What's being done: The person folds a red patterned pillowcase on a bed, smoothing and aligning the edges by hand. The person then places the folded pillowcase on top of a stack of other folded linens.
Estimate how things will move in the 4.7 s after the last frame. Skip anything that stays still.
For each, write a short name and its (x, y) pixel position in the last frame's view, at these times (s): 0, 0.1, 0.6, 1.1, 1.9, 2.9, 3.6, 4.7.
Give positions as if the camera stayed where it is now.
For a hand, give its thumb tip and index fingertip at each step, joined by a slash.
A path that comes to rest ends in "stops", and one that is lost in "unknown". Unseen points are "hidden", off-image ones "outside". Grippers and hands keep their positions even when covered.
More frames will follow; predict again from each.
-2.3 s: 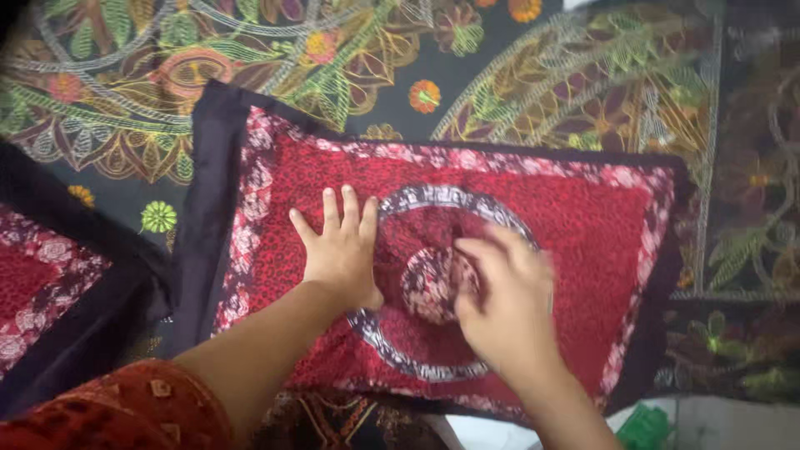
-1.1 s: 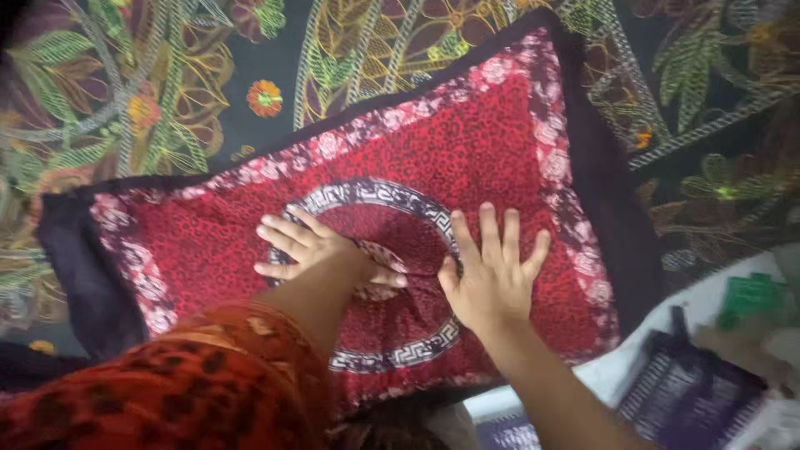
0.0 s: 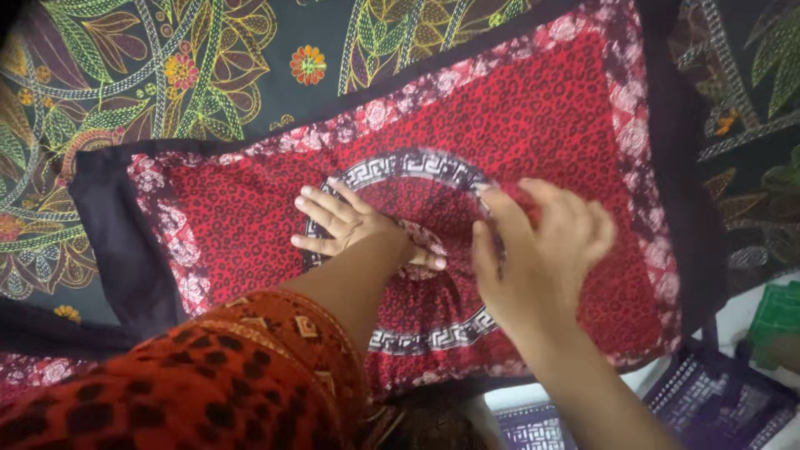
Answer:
red patterned pillow with dark border: (406, 238) (403, 231) (408, 245) (388, 267) (395, 282) (386, 267) (360, 270) (374, 262)
left hand: (438, 260)/(326, 177) (432, 253)/(319, 170) (331, 353)/(267, 258) (282, 400)/(192, 306) (295, 438)/(237, 323) (152, 188)/(162, 193) (160, 317)/(176, 315) (284, 428)/(273, 409)
right hand: (482, 231)/(488, 200) (478, 232)/(487, 198) (399, 273)/(396, 238) (310, 346)/(295, 302) (224, 338)/(211, 290) (309, 298)/(302, 275) (169, 306)/(148, 275) (286, 424)/(256, 408)

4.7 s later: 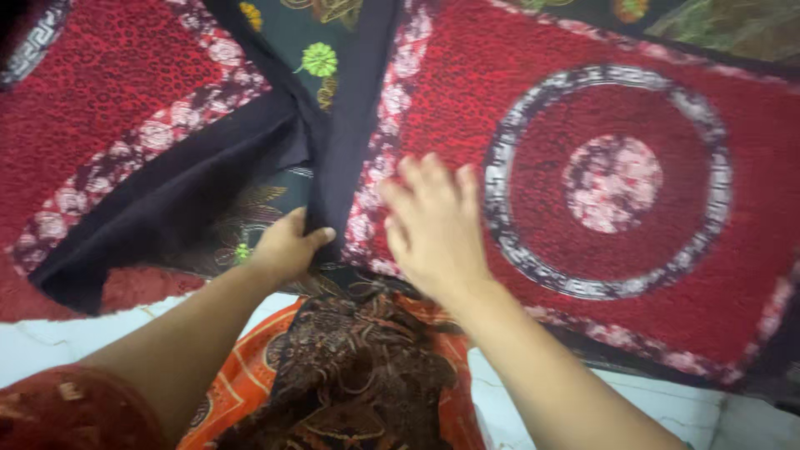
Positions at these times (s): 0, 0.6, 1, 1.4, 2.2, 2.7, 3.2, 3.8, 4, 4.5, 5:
red patterned pillow with dark border: (594, 181) (594, 208) (591, 219) (583, 217) (589, 220) (590, 211) (587, 212) (612, 214) (615, 204) stops
left hand: (331, 233)/(316, 213) (459, 260)/(421, 177) (491, 285)/(442, 167) (487, 287)/(433, 168) (500, 289)/(439, 170) (499, 287)/(438, 168) (501, 287)/(437, 172) (482, 134)/(452, 61) (467, 128)/(459, 9) (458, 128)/(447, 11) (462, 122)/(446, 0)
right hand: (402, 225)/(395, 191) (570, 257)/(609, 218) (640, 313)/(677, 288) (678, 329)/(703, 308) (679, 239)/(708, 211) (567, 231)/(568, 177) (541, 282)/(509, 227) (532, 152)/(531, 101) (520, 136)/(490, 92) (490, 100)/(480, 51) (547, 122)/(552, 78)

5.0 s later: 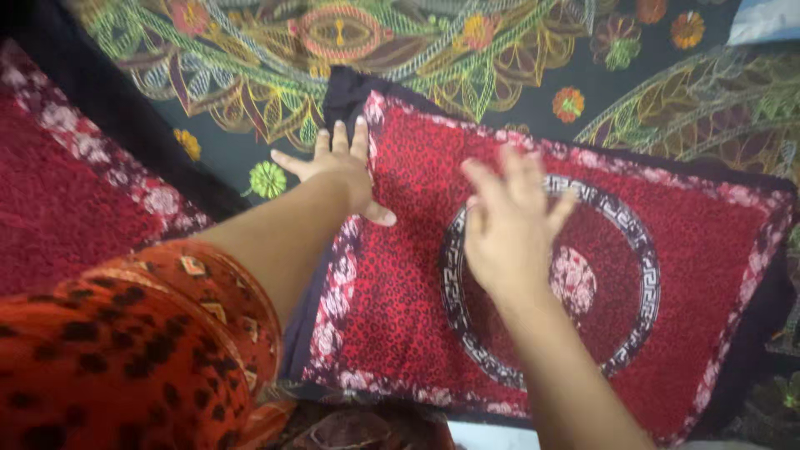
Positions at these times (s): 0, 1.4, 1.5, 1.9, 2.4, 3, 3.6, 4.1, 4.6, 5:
red patterned pillow with dark border: (544, 275) (540, 277) (535, 282) (552, 298) (551, 302) (544, 298) (572, 309) (549, 295) (547, 290) (532, 279)
left hand: (395, 225)/(356, 119) (396, 221)/(339, 150) (401, 231)/(342, 178) (485, 407)/(468, 306) (485, 403)/(465, 298) (486, 397)/(467, 295) (427, 415)/(395, 336) (345, 407)/(314, 377) (329, 389)/(295, 337) (324, 386)/(294, 341)
right hand: (471, 213)/(466, 175) (517, 305)/(534, 269) (521, 320)/(538, 284) (532, 378)/(544, 334) (592, 389)/(621, 358) (536, 358)/(548, 315) (473, 380)/(457, 355) (355, 404)/(318, 380) (337, 270)/(323, 226) (361, 202)/(370, 148)

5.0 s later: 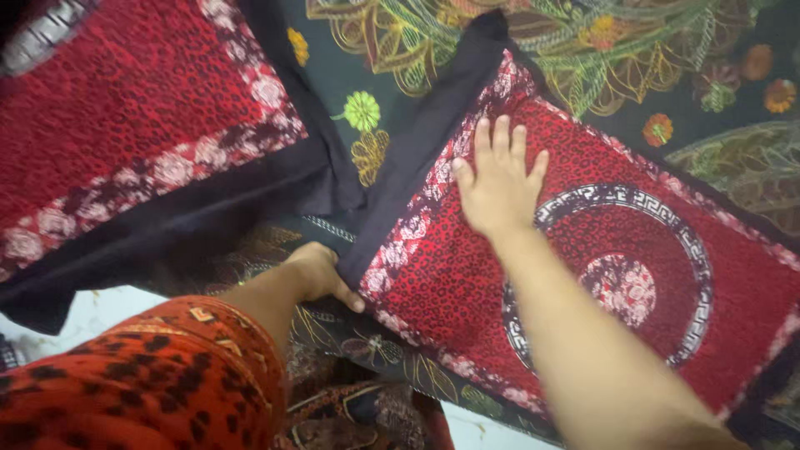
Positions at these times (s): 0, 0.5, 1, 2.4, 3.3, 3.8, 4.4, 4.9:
red patterned pillow with dark border: (594, 281) (593, 260) (655, 301) outside outside outside outside outside
red patterned pillow with dark border: (125, 112) (125, 112) (125, 112) (125, 112) (125, 112) (125, 112) (125, 112) (96, 6)
left hand: (353, 308)/(328, 261) (351, 309)/(324, 262) (349, 308)/(330, 275) outside outside/(799, 203) outside/(763, 225) (639, 206)/(606, 188) (211, 162)/(221, 198)
right hand: (465, 153)/(496, 107) (560, 158)/(594, 129) (635, 198)/(665, 176) outside outside outside (793, 177)/(787, 163) (428, 84)/(431, 76)

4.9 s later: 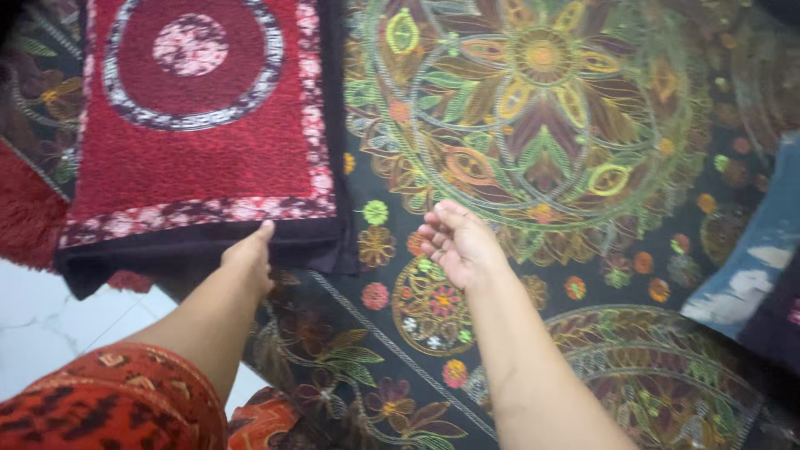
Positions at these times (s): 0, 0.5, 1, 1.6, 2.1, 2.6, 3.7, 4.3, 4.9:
red patterned pillow with dark border: (200, 100) (115, 73) outside hidden hidden outside outside outside outside
left hand: (275, 223)/(263, 250) (195, 172)/(212, 175) (274, 249)/(320, 258) outside outside outside outside outside/(442, 446) (485, 353)/(512, 309)
right hand: (443, 207)/(443, 203) (399, 233)/(400, 232) (638, 358)/(489, 329) outside outside outside outside outside outside

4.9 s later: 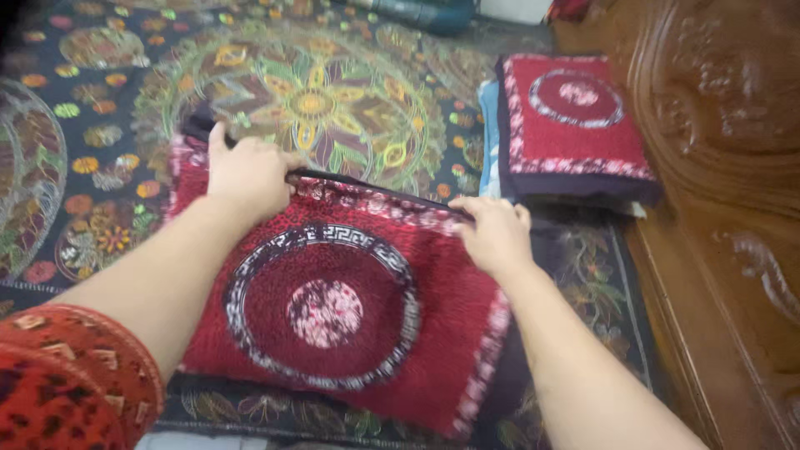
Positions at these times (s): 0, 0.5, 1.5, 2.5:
red patterned pillow with dark border: (331, 300) (346, 254) (346, 247) (357, 340)
left hand: (296, 207)/(301, 179) (313, 369)/(332, 290) (323, 321)/(335, 295) (356, 341)/(355, 302)
right hand: (454, 228)/(454, 203) (389, 353)/(399, 293) (398, 367)/(412, 309) (467, 320)/(447, 288)

